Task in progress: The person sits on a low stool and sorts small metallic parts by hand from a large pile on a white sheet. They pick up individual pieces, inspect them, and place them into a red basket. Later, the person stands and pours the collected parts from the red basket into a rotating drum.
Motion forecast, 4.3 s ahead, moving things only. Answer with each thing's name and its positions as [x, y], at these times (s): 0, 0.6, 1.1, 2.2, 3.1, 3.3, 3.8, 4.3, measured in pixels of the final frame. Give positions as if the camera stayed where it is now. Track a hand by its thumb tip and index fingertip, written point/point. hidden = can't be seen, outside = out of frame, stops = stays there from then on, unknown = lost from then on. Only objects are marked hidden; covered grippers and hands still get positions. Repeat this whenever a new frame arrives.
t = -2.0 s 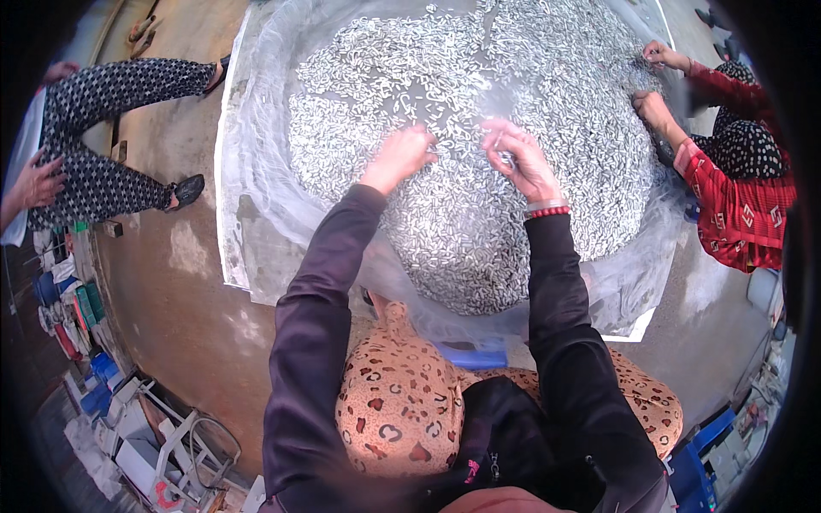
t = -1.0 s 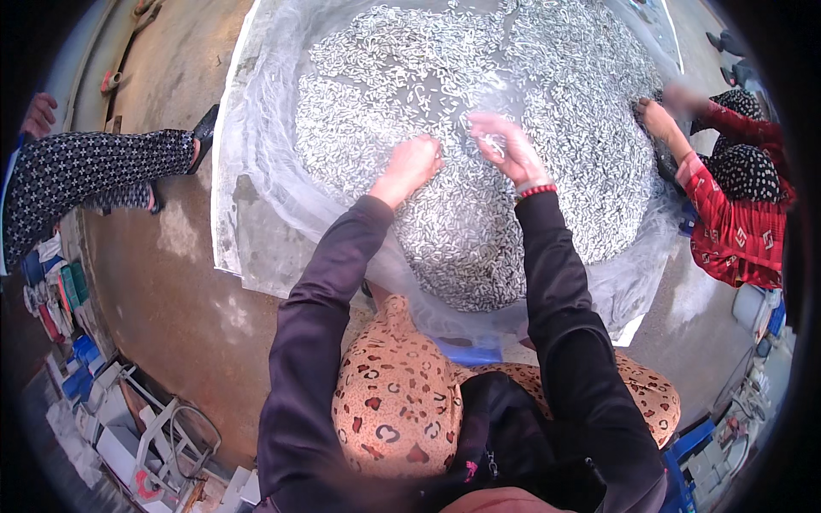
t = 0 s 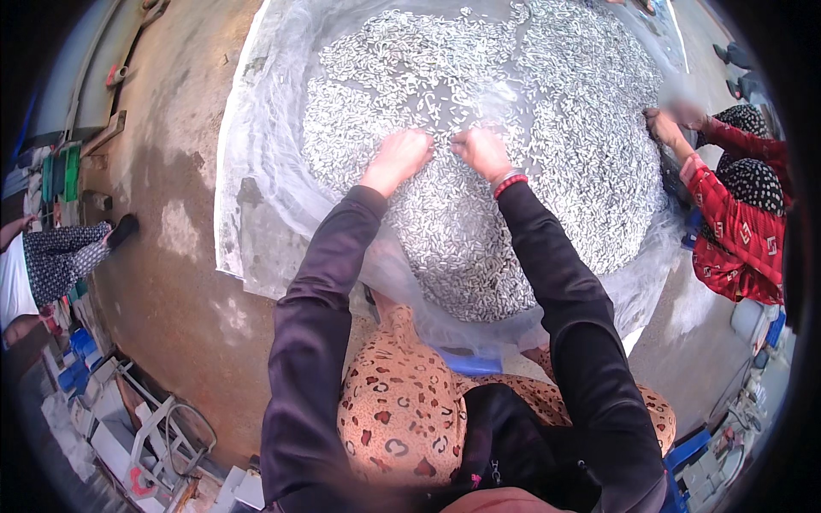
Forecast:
handful of small metal hooks: [403, 133] [408, 131] [426, 155] hidden hidden hidden hidden hidden
left hand: [431, 155]/[427, 149] [402, 94]/[430, 113] [401, 120]/[449, 125] outside [466, 202]/[476, 189] [458, 198]/[460, 198] [418, 173]/[415, 174] [419, 188]/[409, 178]
right hand: [456, 144]/[458, 141] [460, 149]/[460, 139] [485, 133]/[489, 129] [524, 130]/[543, 95] [497, 199]/[493, 197] [514, 217]/[507, 207] [481, 242]/[483, 225] [509, 203]/[498, 192]

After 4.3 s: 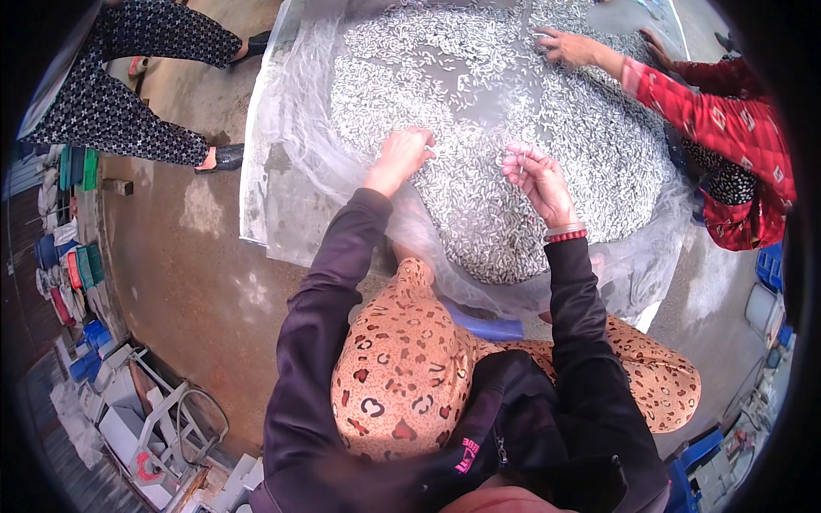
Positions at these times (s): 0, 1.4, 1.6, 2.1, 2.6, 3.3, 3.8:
handful of small metal hooks: hidden hidden hidden hidden [444, 112] [439, 93] [435, 80]
left hand: [437, 151]/[427, 142] [431, 152]/[421, 149] [429, 152]/[417, 147] [426, 131]/[419, 139] [462, 94]/[470, 106] [479, 122]/[473, 119] [444, 61]/[454, 65]
right hand: [521, 158]/[510, 149] [508, 155]/[513, 155] [522, 151]/[523, 151] [548, 160]/[539, 152] [504, 126]/[513, 132] [582, 121]/[573, 118] [518, 107]/[523, 107]

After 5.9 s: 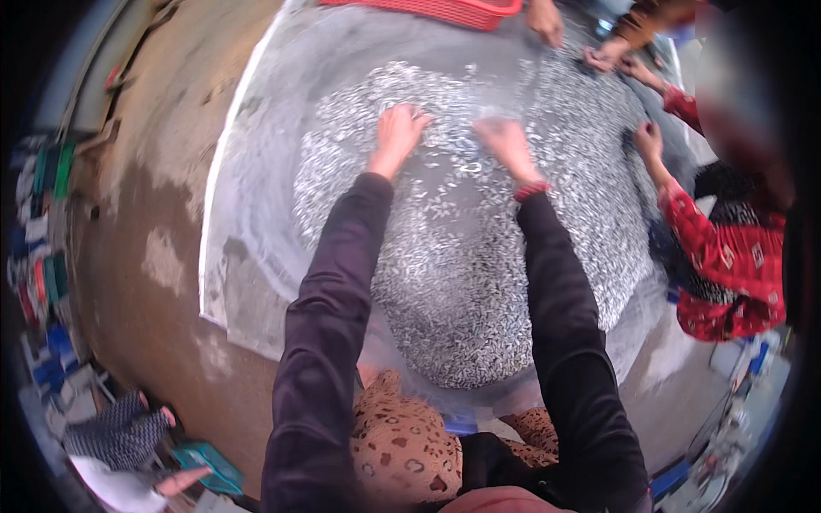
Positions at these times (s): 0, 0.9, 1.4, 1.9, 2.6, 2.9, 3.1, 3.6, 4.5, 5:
handful of small metal hooks: hidden hidden hidden [424, 186] [425, 215] hidden hidden hidden hidden [423, 164]
handful of small metal hooks: hidden hidden [536, 245] [529, 244] [520, 242] [517, 241] hidden hidden [524, 250] hidden
left hand: [427, 120]/[415, 121] [459, 185]/[457, 189] [468, 201]/[464, 195] [445, 169]/[453, 174] [450, 199]/[453, 197] [458, 217]/[452, 209] [457, 206]/[451, 203] [436, 193]/[437, 199] [435, 202]/[429, 201] [443, 129]/[446, 158]
right hand: [479, 130]/[480, 129] [511, 227]/[510, 227] [533, 234]/[525, 222] [488, 192]/[489, 192] [503, 226]/[502, 225] [515, 218]/[510, 211] [504, 205]/[502, 212] [470, 204]/[469, 202] [524, 230]/[522, 232] [467, 219]/[470, 217]

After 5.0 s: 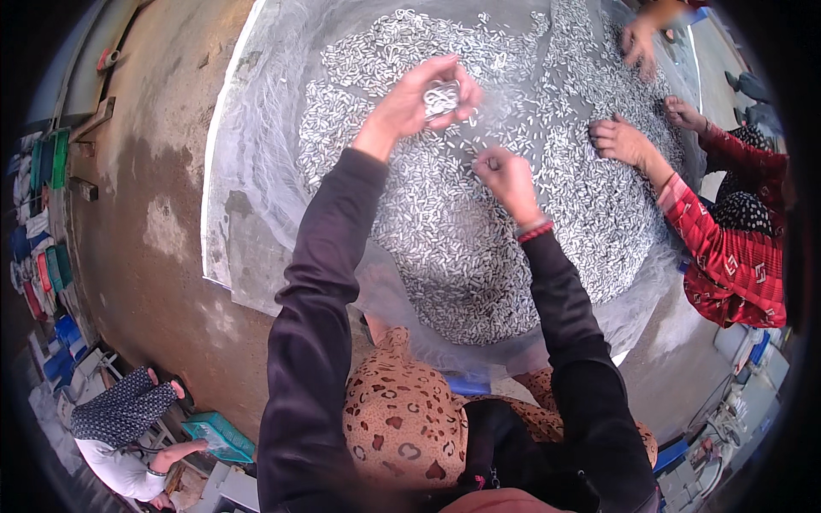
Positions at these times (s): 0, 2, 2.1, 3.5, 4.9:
left hand: [461, 63]/[464, 94] [480, 150]/[490, 124] [440, 118]/[444, 86] outside/[407, 512] [476, 374]/[486, 346]
right hand: [483, 165]/[486, 163] [486, 112]/[463, 101] [489, 58]/[462, 48] [612, 471]/[616, 459] [637, 433]/[635, 424]

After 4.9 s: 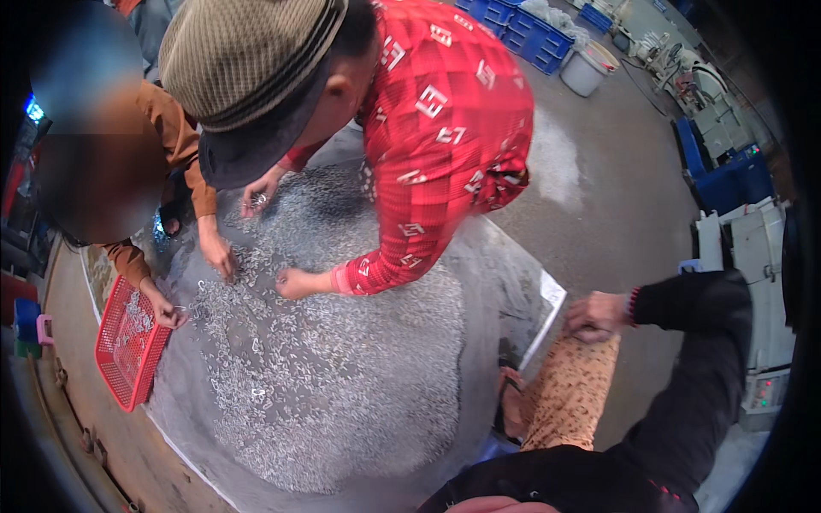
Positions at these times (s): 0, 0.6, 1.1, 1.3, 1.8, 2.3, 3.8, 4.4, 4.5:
left hand: [414, 486]/[403, 472] [485, 470]/[471, 464] outside outside [568, 386]/[545, 380] [526, 485]/[501, 482] [670, 205]/[676, 208] [614, 86]/[603, 84] [630, 78]/[625, 78]
right hand: [579, 338]/[571, 335] [573, 397]/[569, 373] [683, 369]/[662, 352] [610, 411]/[621, 365] [750, 277]/[743, 272] [707, 396]/[704, 388] [710, 116]/[707, 110] [709, 193]/[709, 197] [703, 174]/[703, 179]

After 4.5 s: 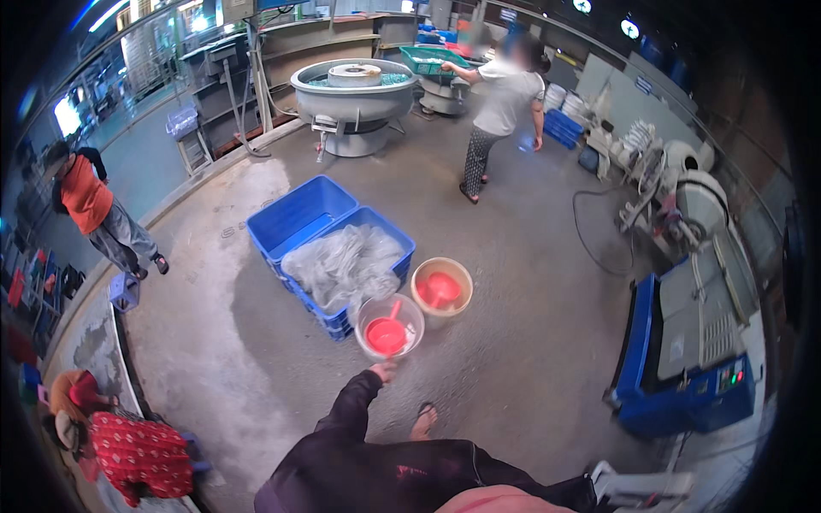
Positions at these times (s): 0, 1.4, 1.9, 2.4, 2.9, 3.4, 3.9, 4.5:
red plastic basket of metal parts: hidden hidden [457, 50] [457, 50] [457, 50] [458, 51] [457, 55] [481, 62]
left hand: [392, 377]/[393, 369] [503, 190]/[497, 192] [536, 147]/[533, 147] [498, 95]/[493, 102] [477, 51]/[471, 58] [458, 47]/[451, 51] [463, 59]/[462, 60] [501, 65]/[497, 67]
right hand: [525, 488]/[527, 491] [601, 190]/[601, 196] [584, 187]/[585, 195] [563, 126]/[565, 129] [543, 113]/[543, 117] [529, 89]/[529, 90] [495, 60]/[493, 58] [473, 65]/[467, 63]

